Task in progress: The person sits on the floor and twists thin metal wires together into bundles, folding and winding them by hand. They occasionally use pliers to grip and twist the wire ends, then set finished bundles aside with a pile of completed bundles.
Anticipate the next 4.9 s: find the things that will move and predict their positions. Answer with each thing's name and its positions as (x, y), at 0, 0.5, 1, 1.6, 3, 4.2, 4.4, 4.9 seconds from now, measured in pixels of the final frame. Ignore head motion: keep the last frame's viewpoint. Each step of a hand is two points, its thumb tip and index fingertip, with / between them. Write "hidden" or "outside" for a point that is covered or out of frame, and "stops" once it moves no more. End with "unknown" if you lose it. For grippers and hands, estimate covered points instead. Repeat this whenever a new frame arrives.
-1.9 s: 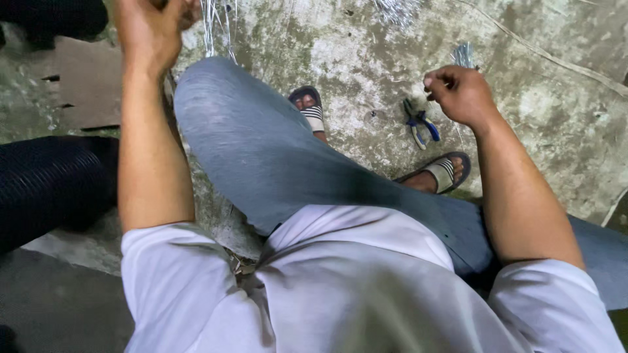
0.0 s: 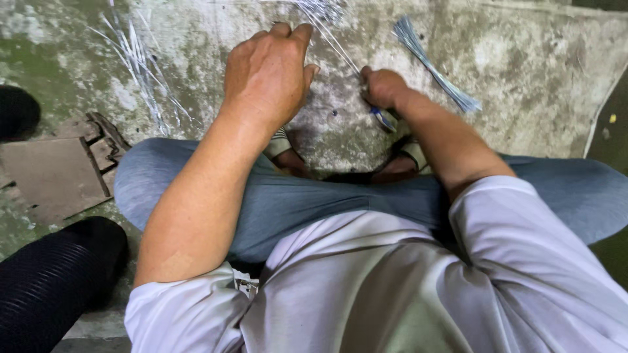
small bunch of thin silver wires: (336, 45) hidden hidden (391, 8) outside (397, 52) (402, 67) (411, 62)
left hand: (310, 69)/(304, 27) (373, 54)/(373, 52) (386, 45)/(377, 65) (381, 24)/(391, 14) outside outside (396, 49)/(403, 62) (413, 75)/(427, 67)

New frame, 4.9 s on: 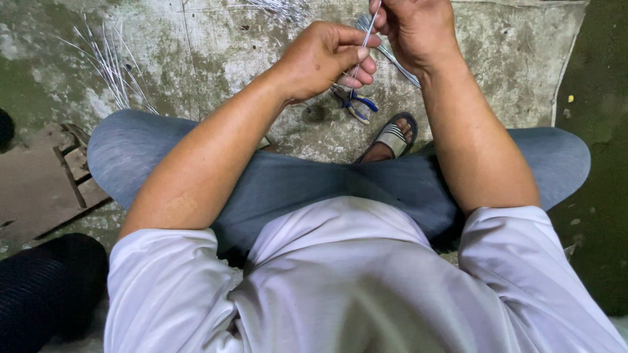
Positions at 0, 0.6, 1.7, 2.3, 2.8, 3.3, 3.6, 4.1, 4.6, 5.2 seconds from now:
small bunch of thin silver wires: (366, 41) (336, 21) (341, 15) (372, 22) (398, 29) (385, 15) (376, 6) (376, 7) (377, 29) (388, 15)
left hand: (368, 50)/(381, 44) (338, 1)/outside (344, 15)/(356, 18) (346, 61)/(355, 62) (339, 81)/(348, 81) (328, 63)/(335, 45) (364, 29)/(367, 1) (359, 24)/(363, 21) (362, 38)/(367, 53) (368, 33)/(372, 18)
right hand: outside (342, 67)/outside (333, 64)/(354, 4) outside unknown

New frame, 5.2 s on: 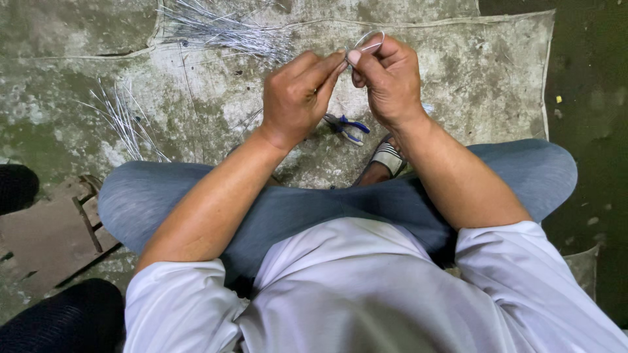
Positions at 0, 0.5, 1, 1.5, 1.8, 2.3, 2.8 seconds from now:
small bunch of thin silver wires: (357, 49) (351, 54) (348, 50) (353, 63) (346, 61) (341, 54) (334, 66)
left hand: (340, 67)/(342, 54) (337, 67)/(339, 57) (333, 63)/(336, 56) (335, 75)/(339, 68) (329, 71)/(333, 67) (327, 60)/(331, 57) (331, 70)/(331, 63)
right hand: (352, 54)/(358, 62) (357, 56)/(356, 60) (368, 57)/(358, 50) (368, 63)/(369, 58) (356, 65)/(357, 61) (343, 64)/(345, 62) (341, 80)/(344, 75)

